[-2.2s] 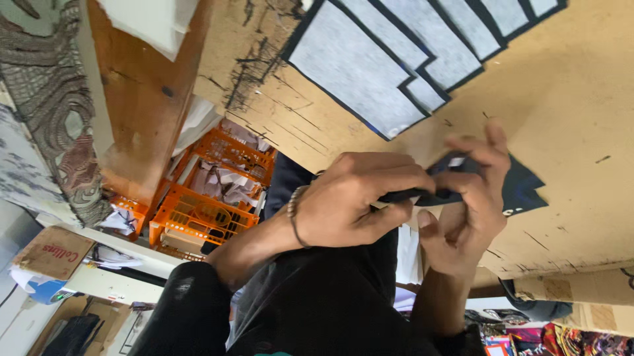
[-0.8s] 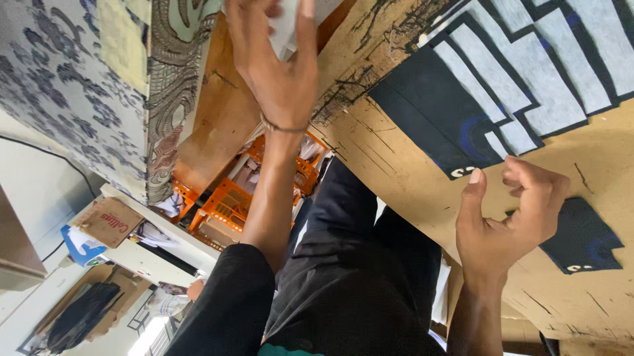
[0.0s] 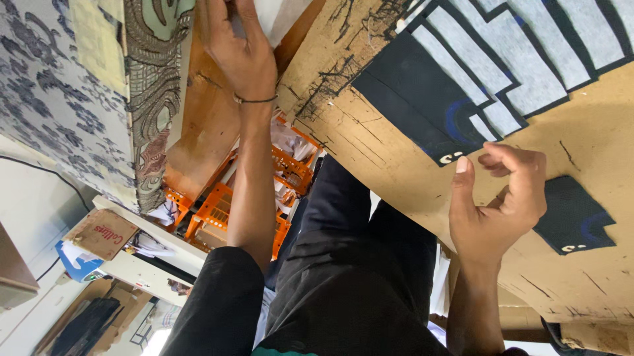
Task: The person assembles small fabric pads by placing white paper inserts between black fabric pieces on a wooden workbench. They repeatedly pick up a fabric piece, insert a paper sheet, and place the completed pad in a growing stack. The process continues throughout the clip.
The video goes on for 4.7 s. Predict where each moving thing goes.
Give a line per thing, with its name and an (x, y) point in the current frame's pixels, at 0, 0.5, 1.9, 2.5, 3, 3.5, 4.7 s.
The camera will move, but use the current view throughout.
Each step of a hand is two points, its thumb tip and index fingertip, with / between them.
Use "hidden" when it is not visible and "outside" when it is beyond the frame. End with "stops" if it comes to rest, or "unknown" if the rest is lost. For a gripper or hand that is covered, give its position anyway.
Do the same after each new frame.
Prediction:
white paper insert: hidden (305, 83) (434, 105) (438, 89) stops
black fabric piece: (573, 216) (573, 216) (573, 216) (573, 216) (575, 222) (571, 223) (548, 191)
left hand: outside (282, 90)/(272, 90) (392, 87)/(379, 46) (395, 84)/(377, 50) (432, 127)/(430, 103) (476, 190)/(483, 173) (483, 217)/(525, 193)
right hand: (461, 160)/(483, 155) (420, 168)/(449, 137) (449, 157)/(448, 177) (466, 165)/(466, 185) (537, 224)/(565, 223) (554, 229)/(558, 225) (497, 215)/(525, 208)

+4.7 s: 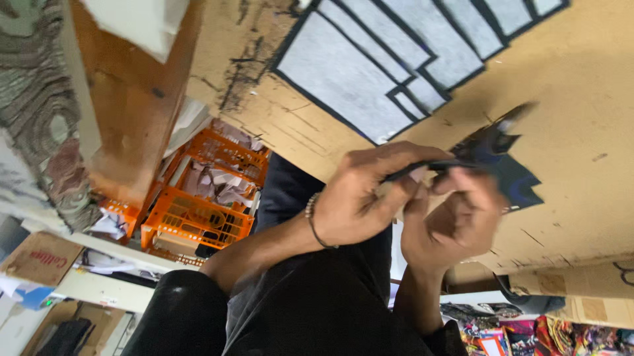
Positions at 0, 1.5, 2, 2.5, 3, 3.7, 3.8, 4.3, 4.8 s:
black fabric piece: (456, 158) (313, 80) stops
white paper insert: hidden hidden hidden hidden (260, 107) (334, 109) (329, 104) (331, 87) (332, 84)
left hand: (405, 190)/(440, 162) (275, 56)/(234, 18) outside outside (303, 127)/(279, 121) (315, 122)/(297, 69) (310, 108)/(286, 59) (297, 80)/(272, 41) (297, 71)/(272, 41)
right hand: (421, 185)/(445, 175) (400, 131)/(426, 117) (404, 121)/(429, 102) (416, 124)/(437, 113) (334, 162)/(378, 97) (387, 164)/(394, 165) (377, 158)/(382, 156) (377, 127)/(382, 140) (379, 122)/(385, 136)

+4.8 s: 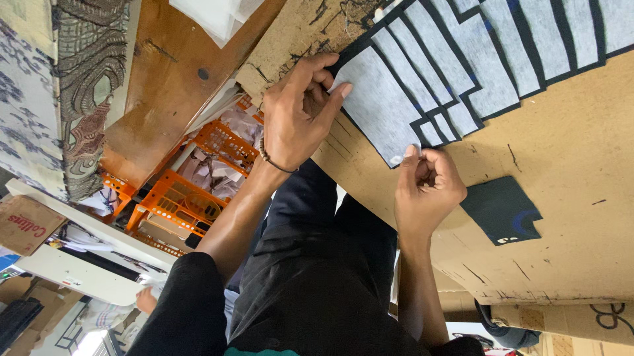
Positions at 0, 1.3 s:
black fabric piece: (501, 211) (513, 219)
left hand: (348, 88)/(333, 57) (445, 215)/(446, 198)
right hand: (409, 146)/(412, 159) (489, 223)/(493, 216)

